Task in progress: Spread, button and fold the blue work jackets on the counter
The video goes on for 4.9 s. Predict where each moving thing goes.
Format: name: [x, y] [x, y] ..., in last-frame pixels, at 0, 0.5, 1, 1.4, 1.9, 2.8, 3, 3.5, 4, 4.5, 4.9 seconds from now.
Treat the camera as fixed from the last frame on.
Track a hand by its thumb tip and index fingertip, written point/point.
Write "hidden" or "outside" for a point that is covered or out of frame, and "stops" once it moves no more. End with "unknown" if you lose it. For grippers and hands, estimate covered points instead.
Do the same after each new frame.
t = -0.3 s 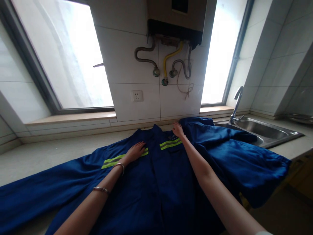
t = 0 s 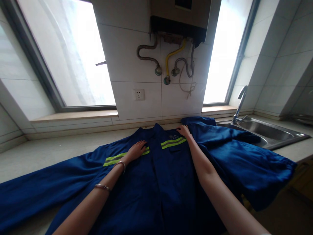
blue work jacket with yellow reflective stripes: [156, 178] [157, 179] [156, 179] [156, 180] [156, 180] [158, 188] [159, 188] [159, 189] [155, 183] [157, 191] [159, 195]
left hand: [145, 147]/[147, 142] [145, 147]/[147, 142] [145, 147]/[147, 142] [144, 147]/[147, 143] [145, 147]/[145, 141] [161, 155]/[160, 147] [160, 154]/[160, 146] unknown
right hand: [178, 129]/[177, 128] [182, 123]/[180, 123] stops

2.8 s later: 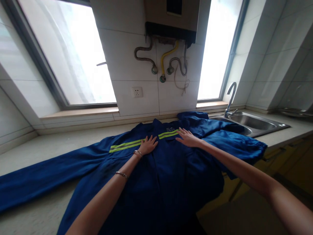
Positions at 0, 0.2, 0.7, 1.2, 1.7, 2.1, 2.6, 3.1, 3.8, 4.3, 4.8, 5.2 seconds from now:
blue work jacket with yellow reflective stripes: [156, 168] [157, 168] [156, 168] [153, 166] [154, 170] [156, 171] [156, 169] [155, 165] [155, 161] stops
right hand: [178, 139]/[178, 131] [179, 155]/[178, 143] [178, 151]/[177, 145] [152, 134]/[150, 133] [151, 155]/[146, 148] outside/[171, 230] outside [162, 131]/[165, 126] [160, 129]/[162, 126] [159, 128]/[162, 125] unknown

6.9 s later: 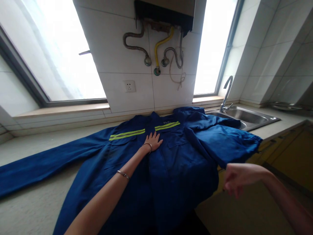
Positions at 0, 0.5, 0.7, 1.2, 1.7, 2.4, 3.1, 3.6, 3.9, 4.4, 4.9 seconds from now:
blue work jacket with yellow reflective stripes: [153, 162] [152, 165] [153, 167] [153, 169] [153, 168] [153, 169] [152, 170] [154, 170] [153, 176] [150, 168] [151, 162]
left hand: [162, 140]/[159, 134] [162, 141]/[159, 134] [162, 140]/[160, 134] [158, 140]/[159, 136] [151, 140]/[154, 136] [156, 160]/[161, 159] [162, 181]/[166, 177] [160, 218]/[165, 215] [149, 155]/[151, 153] [137, 147]/[137, 142] [144, 134]/[142, 130]
right hand: [224, 186]/[225, 191] [214, 181]/[210, 177] [222, 183]/[219, 180] [233, 192]/[221, 188] outside/[180, 231] unknown

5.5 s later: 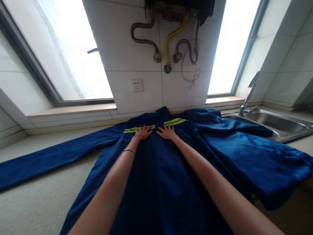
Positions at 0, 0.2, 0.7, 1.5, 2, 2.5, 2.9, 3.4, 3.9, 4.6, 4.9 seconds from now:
blue work jacket with yellow reflective stripes: [159, 160] [160, 158] [159, 160] [162, 168] [164, 173] [166, 184] [166, 185] [168, 195] stops
left hand: [153, 131]/[151, 126] [152, 129]/[151, 125] [153, 143]/[154, 138] [158, 153]/[156, 144] outside unknown

